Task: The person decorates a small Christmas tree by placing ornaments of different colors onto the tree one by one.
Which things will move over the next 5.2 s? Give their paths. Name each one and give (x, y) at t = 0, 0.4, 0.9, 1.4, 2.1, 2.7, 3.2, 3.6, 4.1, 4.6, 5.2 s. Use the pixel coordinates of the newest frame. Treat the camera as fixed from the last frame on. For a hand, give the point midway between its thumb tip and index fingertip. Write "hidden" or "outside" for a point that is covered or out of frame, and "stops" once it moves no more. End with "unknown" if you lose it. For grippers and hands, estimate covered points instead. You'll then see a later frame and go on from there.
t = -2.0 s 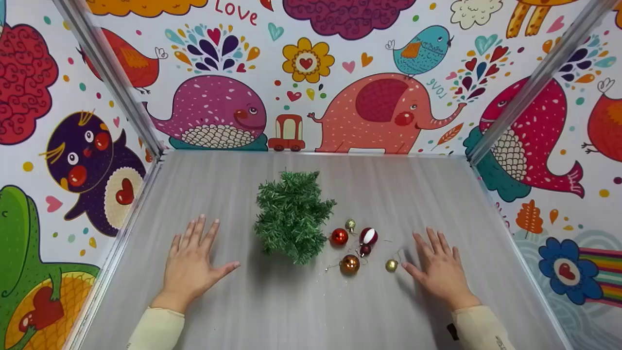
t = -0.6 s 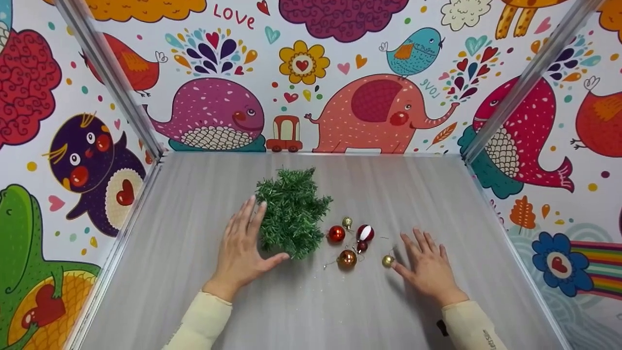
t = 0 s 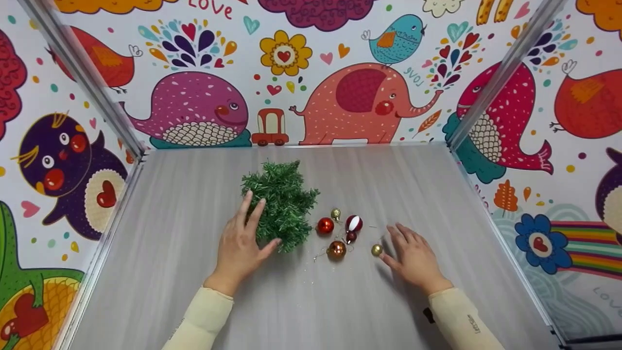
small gold ball ornament: (376, 250) (376, 250) (378, 250) (377, 250) (357, 238) (327, 237) (311, 240) (305, 242) (300, 241) (303, 246) (295, 264)
left hand: (272, 224) (271, 224) (270, 224) (271, 224) (271, 223) (272, 224) (274, 224) (283, 233) (289, 245) (281, 249) (282, 254)
right hand: (385, 247) (378, 253) (377, 255) (377, 254) (358, 245) (327, 242) (312, 245) (306, 246) (302, 246) (304, 251) (299, 265)

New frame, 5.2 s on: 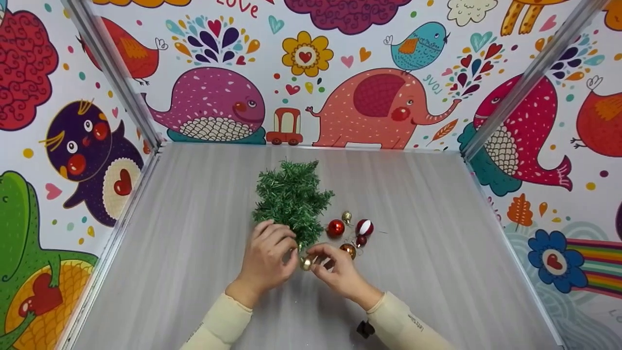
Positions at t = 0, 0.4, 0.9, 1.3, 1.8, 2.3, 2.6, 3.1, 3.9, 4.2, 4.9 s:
left hand: (294, 252) (294, 252) (295, 254) (293, 255) (291, 251) (290, 247) (291, 247) (290, 249) (301, 235) stops
right hand: (310, 265) (303, 262) (301, 259) (303, 258) (307, 255) (308, 248) (309, 249) (308, 253) (338, 248) (355, 249) (344, 258)

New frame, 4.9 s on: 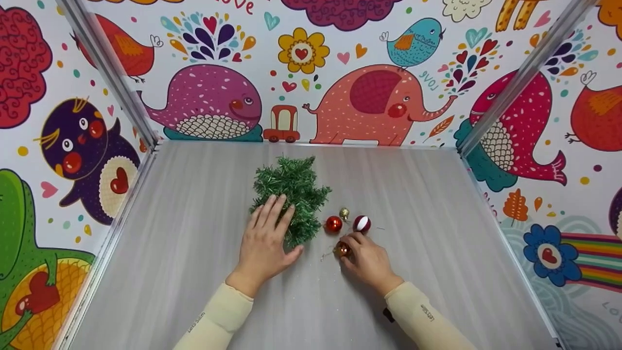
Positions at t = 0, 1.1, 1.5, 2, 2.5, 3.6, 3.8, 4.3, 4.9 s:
copper ball ornament: (342, 250) (342, 249) (342, 249) (342, 249) (341, 249) (342, 249) (341, 249) (337, 241) (324, 237)
left hand: (298, 230) (297, 227) (294, 227) (284, 227) (276, 226) (265, 225) (263, 223) (269, 222) (298, 241)
right hand: (342, 254) (341, 252) (341, 252) (341, 253) (341, 252) (341, 252) (341, 253) (336, 245) (325, 241)

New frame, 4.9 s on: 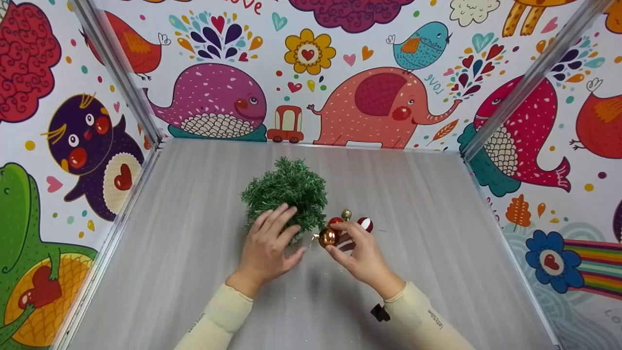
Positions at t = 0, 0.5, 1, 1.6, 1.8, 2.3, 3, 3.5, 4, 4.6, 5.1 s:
copper ball ornament: (328, 238) (323, 240) (318, 246) (309, 249) (312, 250) (316, 242) (314, 236) (311, 237) stops
left hand: (301, 241) (302, 243) (304, 240) (309, 238) (311, 238) (308, 237) (305, 224) (303, 225) (301, 230) (294, 224) (279, 218)
right hand: (328, 242) (324, 244) (319, 248) (312, 246) (310, 245) (316, 239) (320, 224) (317, 227) (317, 231) (328, 230) (361, 239)

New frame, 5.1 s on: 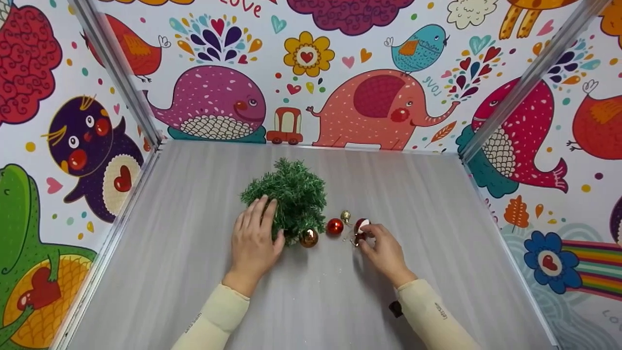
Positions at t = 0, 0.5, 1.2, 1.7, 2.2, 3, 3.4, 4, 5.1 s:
small dark red ball ornament: (360, 239) (359, 240) (359, 242) (359, 242) (359, 242) (359, 242) (359, 243) (359, 241) (328, 237)
left hand: (278, 219) (280, 221) (278, 220) (266, 215) (261, 212) (271, 221) (265, 220) (266, 220) (281, 229)
right hand: (360, 240) (362, 246) (359, 246) (358, 246) (359, 246) (358, 247) (358, 247) (357, 247) (327, 243)

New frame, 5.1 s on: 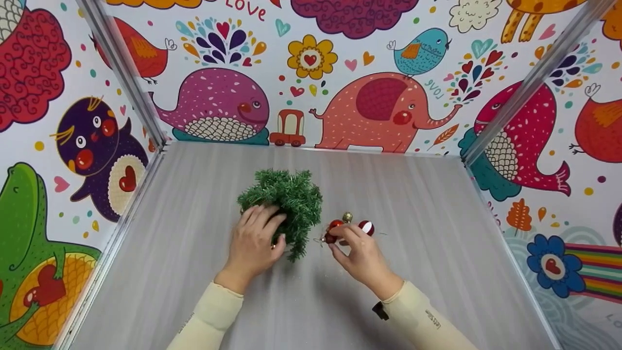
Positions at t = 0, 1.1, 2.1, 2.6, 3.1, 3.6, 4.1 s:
small dark red ball ornament: (330, 237) (312, 240) (301, 251) (302, 251) (302, 247) (305, 242) (305, 241)
left hand: (283, 229) (295, 242) (297, 243) (298, 243) (295, 242) (296, 235) (296, 234)
right hand: (329, 244) (312, 246) (307, 250) (303, 249) (308, 245) (311, 237) (310, 235)

